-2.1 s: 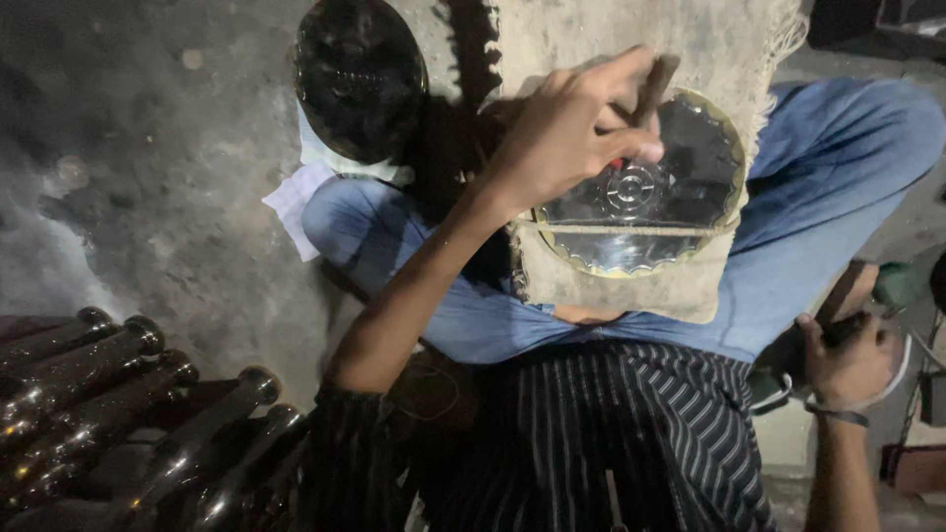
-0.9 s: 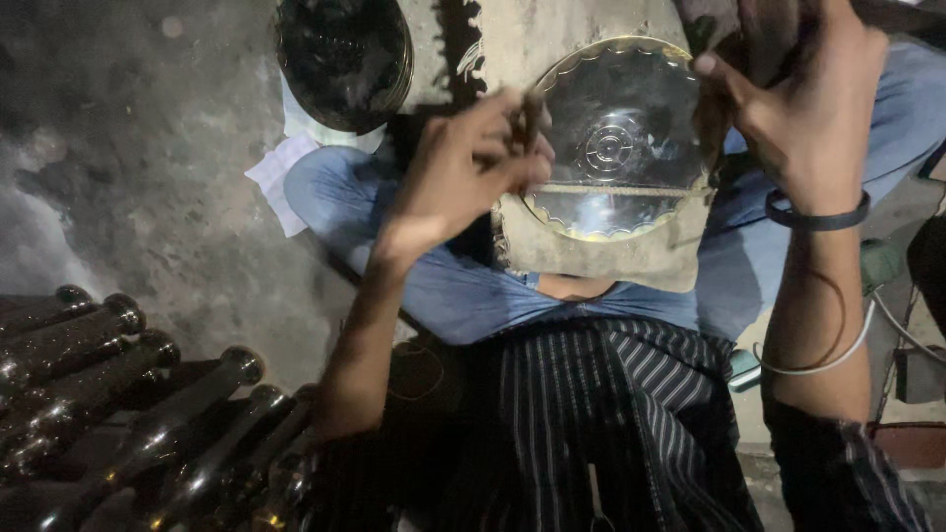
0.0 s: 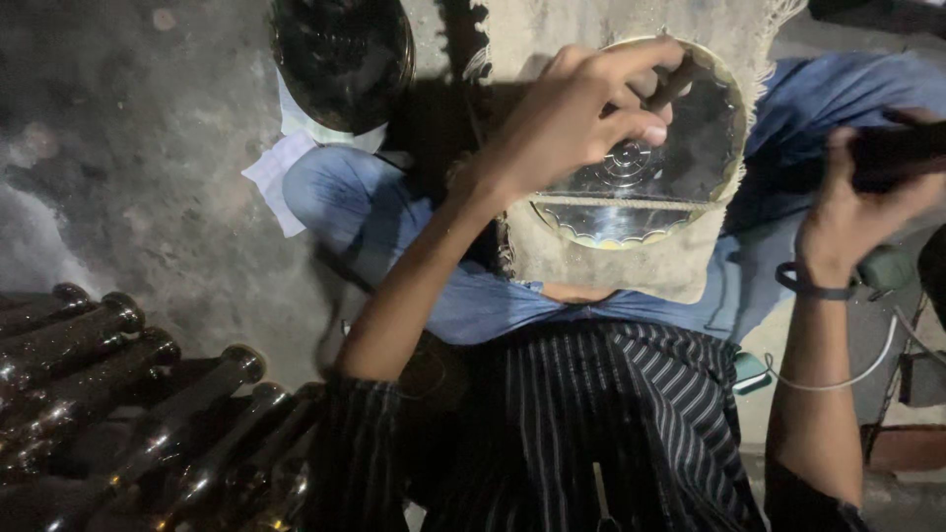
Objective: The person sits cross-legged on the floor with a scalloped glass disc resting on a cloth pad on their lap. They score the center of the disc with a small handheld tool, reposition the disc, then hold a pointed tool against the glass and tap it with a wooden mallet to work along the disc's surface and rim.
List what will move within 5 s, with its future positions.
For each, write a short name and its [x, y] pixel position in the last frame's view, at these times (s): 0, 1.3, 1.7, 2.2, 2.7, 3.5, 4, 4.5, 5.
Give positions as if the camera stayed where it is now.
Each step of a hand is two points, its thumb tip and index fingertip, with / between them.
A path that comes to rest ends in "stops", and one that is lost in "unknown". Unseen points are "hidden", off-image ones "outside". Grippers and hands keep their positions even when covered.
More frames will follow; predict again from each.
small metal punch tool: [664, 92] [689, 89] [676, 87] [638, 81] [659, 81] [620, 92] [573, 88] [649, 91] [676, 91]
flat wooden mallet: [902, 152] [853, 47] [740, 27] [651, 9] outside outside outside [824, 16] [797, 18]
left hand: [658, 126]/[684, 59] [665, 117]/[706, 56] [646, 111]/[678, 60] [613, 120]/[630, 64] [621, 122]/[639, 73] [596, 124]/[607, 82] [597, 112]/[587, 98] [636, 120]/[649, 81] [624, 123]/[669, 69]
right hand: [834, 149]/[893, 121] [806, 125]/[865, 50] [796, 117]/[823, 3] [773, 92]/outside [806, 85]/outside [759, 77]/outside [747, 73]/outside [750, 105]/[807, 99] [803, 100]/[857, 38]

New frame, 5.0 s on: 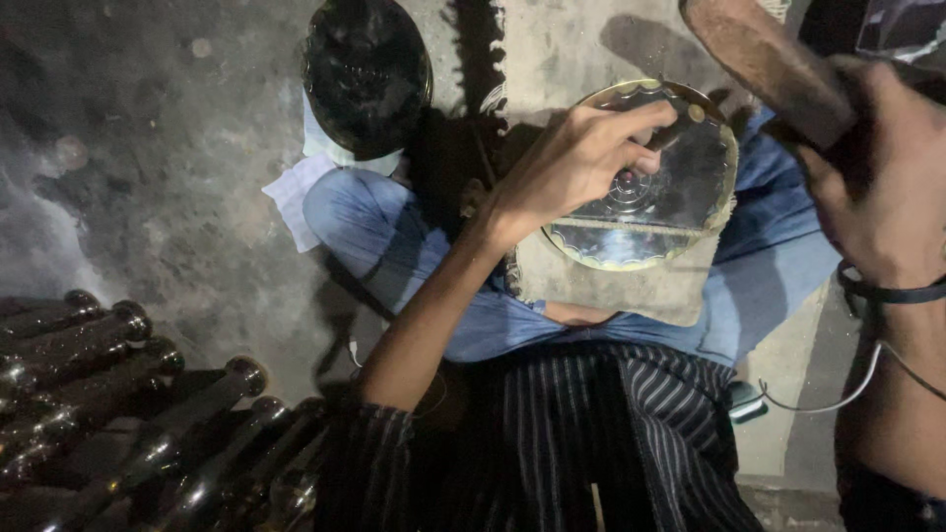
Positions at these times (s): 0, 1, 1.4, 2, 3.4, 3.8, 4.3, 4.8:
small metal punch tool: [673, 132] [655, 127] [615, 131] [590, 148] [665, 127] [670, 142] [668, 139] [616, 133]
flat wooden mallet: [776, 74] [697, 62] [790, 13] [609, 97] [802, 81] [809, 79] [757, 85] [643, 61]
left hand: [625, 158]/[665, 112] [622, 157]/[648, 107] [616, 154]/[607, 119] [598, 172]/[591, 150] [638, 155]/[666, 109] [627, 164]/[682, 123] [611, 169]/[663, 118] [606, 156]/[607, 120]
right hand: [783, 143]/[827, 93] [762, 128]/[779, 57] [750, 74]/outside [731, 109]/[670, 33] [743, 170]/[802, 160] [804, 164]/[841, 109] [787, 149]/[810, 89] [740, 83]/[737, 4]

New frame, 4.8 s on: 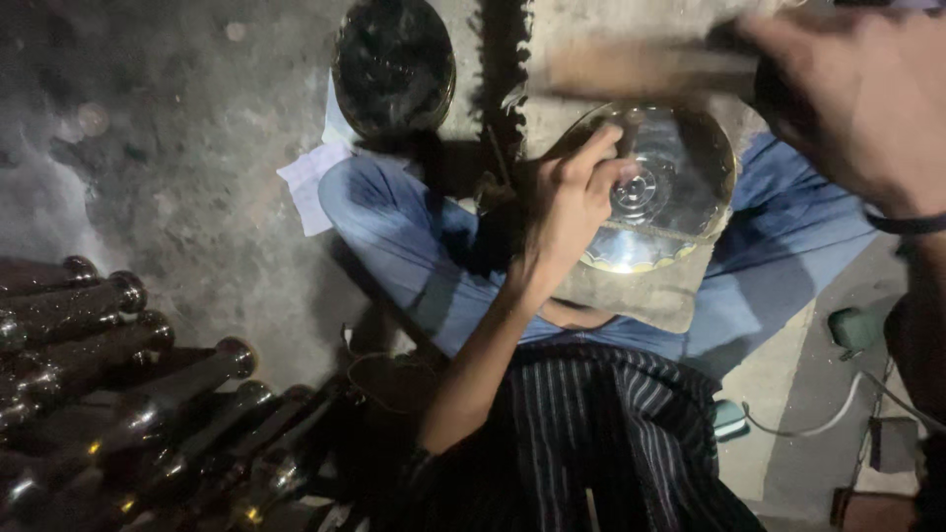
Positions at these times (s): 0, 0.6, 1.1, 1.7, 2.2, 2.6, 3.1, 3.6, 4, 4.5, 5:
small metal punch tool: [627, 140] [610, 159] [598, 163] [512, 159] [530, 184] [530, 185] [665, 136] [682, 145] [670, 142] [638, 130] [608, 136]
flat wooden mallet: [658, 71] [636, 115] [595, 69] [740, 24] [780, 61] [766, 173] [830, 141] [823, 119] [779, 119] [681, 63] [618, 46]
left hand: [616, 161]/[619, 127] [611, 175]/[613, 162] [611, 181]/[607, 174] [534, 165]/[531, 169] [536, 213]/[533, 169] [533, 206]/[532, 157] [643, 164]/[660, 120] [641, 161]/[687, 123] [639, 158]/[666, 121] [622, 155]/[630, 114] [604, 162]/[605, 140]
right hand: [744, 98]/[747, 24] [753, 120]/[688, 51] [712, 78]/[640, 50] [752, 109]/[824, 73] [724, 146]/[779, 113] [714, 236]/[763, 218] [765, 212]/[801, 210] [779, 183]/[831, 163] [758, 169]/[780, 100] [758, 137]/[741, 61] [719, 102]/[693, 59]

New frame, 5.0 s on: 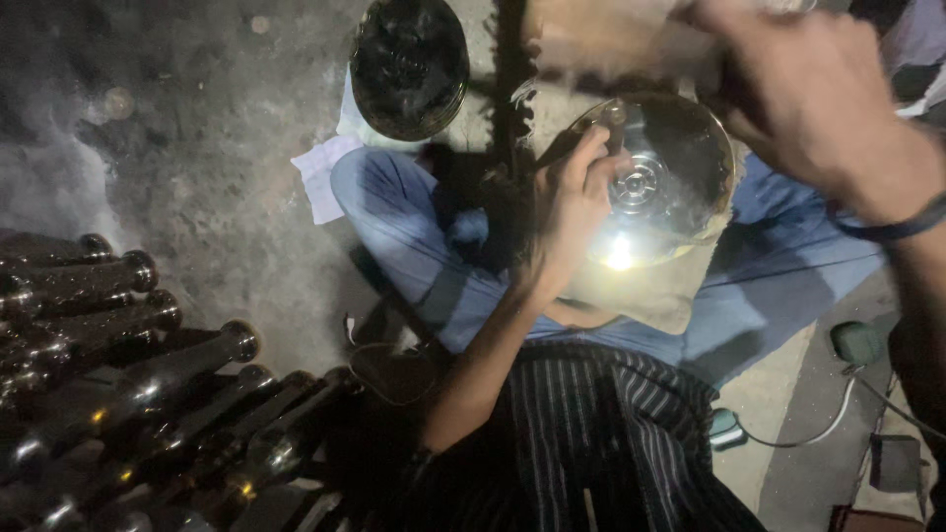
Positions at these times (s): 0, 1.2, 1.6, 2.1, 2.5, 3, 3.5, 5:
small metal punch tool: [615, 132] [596, 165] [598, 131] [592, 168] [592, 168] [589, 172] [587, 136] [664, 144]
flat wooden mallet: [628, 41] [616, 126] [906, 87] [790, 69] [635, 54] [599, 68] [752, 130] [732, 106]
left hand: [610, 157]/[612, 136] [607, 173]/[603, 171] [619, 149]/[611, 137] [612, 178]/[611, 171] [606, 178]/[606, 171] [613, 183]/[604, 182] [612, 156]/[607, 145] [667, 162]/[660, 132]
right hand: [726, 99]/[702, 56] [720, 131]/[677, 71] [788, 165]/[818, 159] [740, 143]/[786, 94] [690, 84]/[697, 32] [708, 117]/[650, 55] [721, 188]/[775, 154] [812, 118]/[766, 60]

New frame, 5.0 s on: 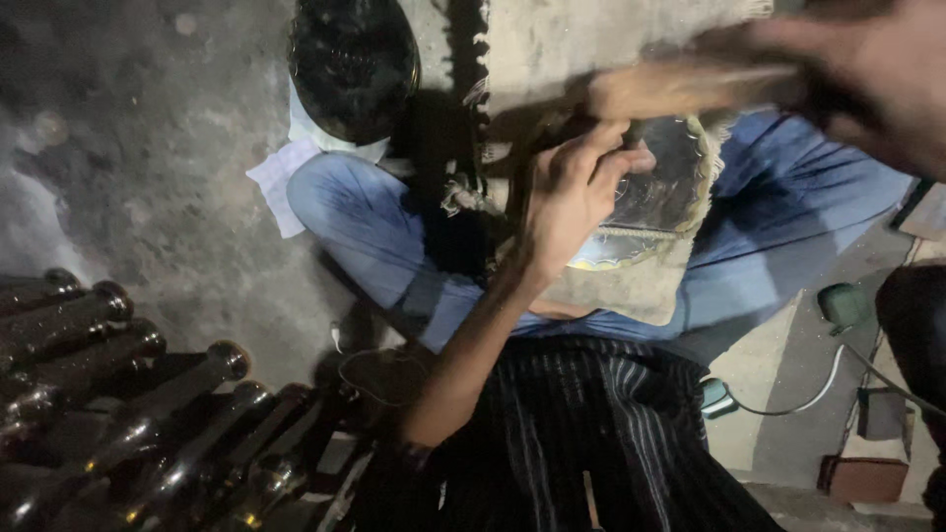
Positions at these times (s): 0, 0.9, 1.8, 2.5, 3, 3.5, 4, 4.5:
small metal punch tool: [631, 137] [677, 134] [695, 164] [596, 118] [611, 132] [620, 135] [662, 131] [687, 141]
flat wooden mallet: [702, 90] [856, 68] [796, 166] [713, 41] [813, 44] [682, 61] [755, 103] [787, 129]
left hand: [636, 156]/[625, 126] [658, 155]/[673, 127] [663, 179]/[695, 147] [619, 149]/[610, 126] [623, 147]/[611, 132] [627, 154]/[615, 135] [642, 154]/[658, 117] [649, 155]/[687, 125]
right hand: [788, 98]/[736, 36] [829, 168]/[826, 87] [799, 216]/[840, 129] [698, 104]/[754, 48] [771, 95]/[808, 42] [781, 95]/[756, 48] [810, 135]/[807, 47] [816, 177]/[845, 88]

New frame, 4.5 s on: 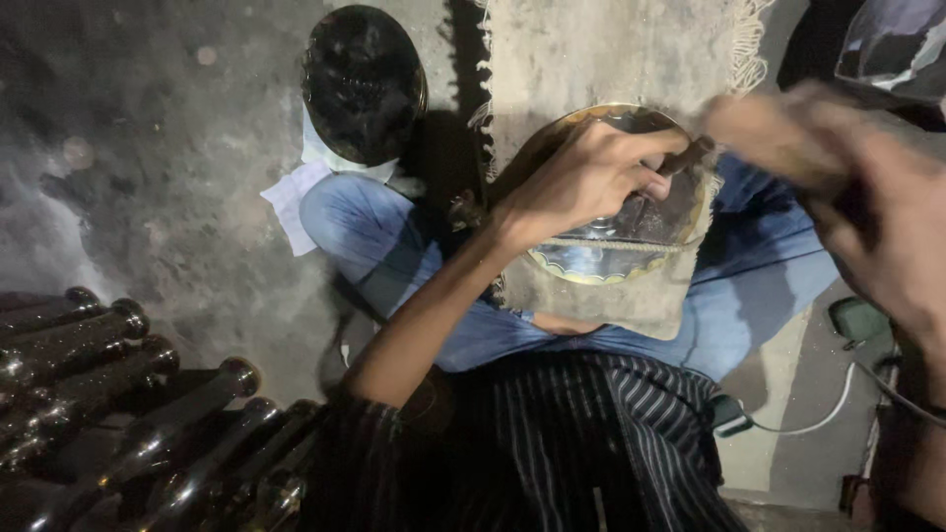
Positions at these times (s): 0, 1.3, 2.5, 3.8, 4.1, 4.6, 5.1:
small metal punch tool: [684, 158] [686, 172] [619, 156] [691, 186] [674, 176] [691, 199] [621, 126]
flat wooden mallet: [780, 145] [883, 209] [699, 56] [874, 148] [776, 151] [870, 235] [777, 192]
left hand: [648, 172]/[683, 143] [667, 182]/[701, 157] [613, 175]/[614, 155] [648, 199]/[688, 164] [640, 194]/[674, 158] [661, 201]/[706, 175] [621, 161]/[638, 125]
right hand: [812, 191]/[834, 106] [779, 231]/[850, 187] [725, 102]/[731, 17] [787, 222]/[823, 162] [800, 209]/[813, 133] [783, 254]/[856, 205] [715, 235]/[769, 218]

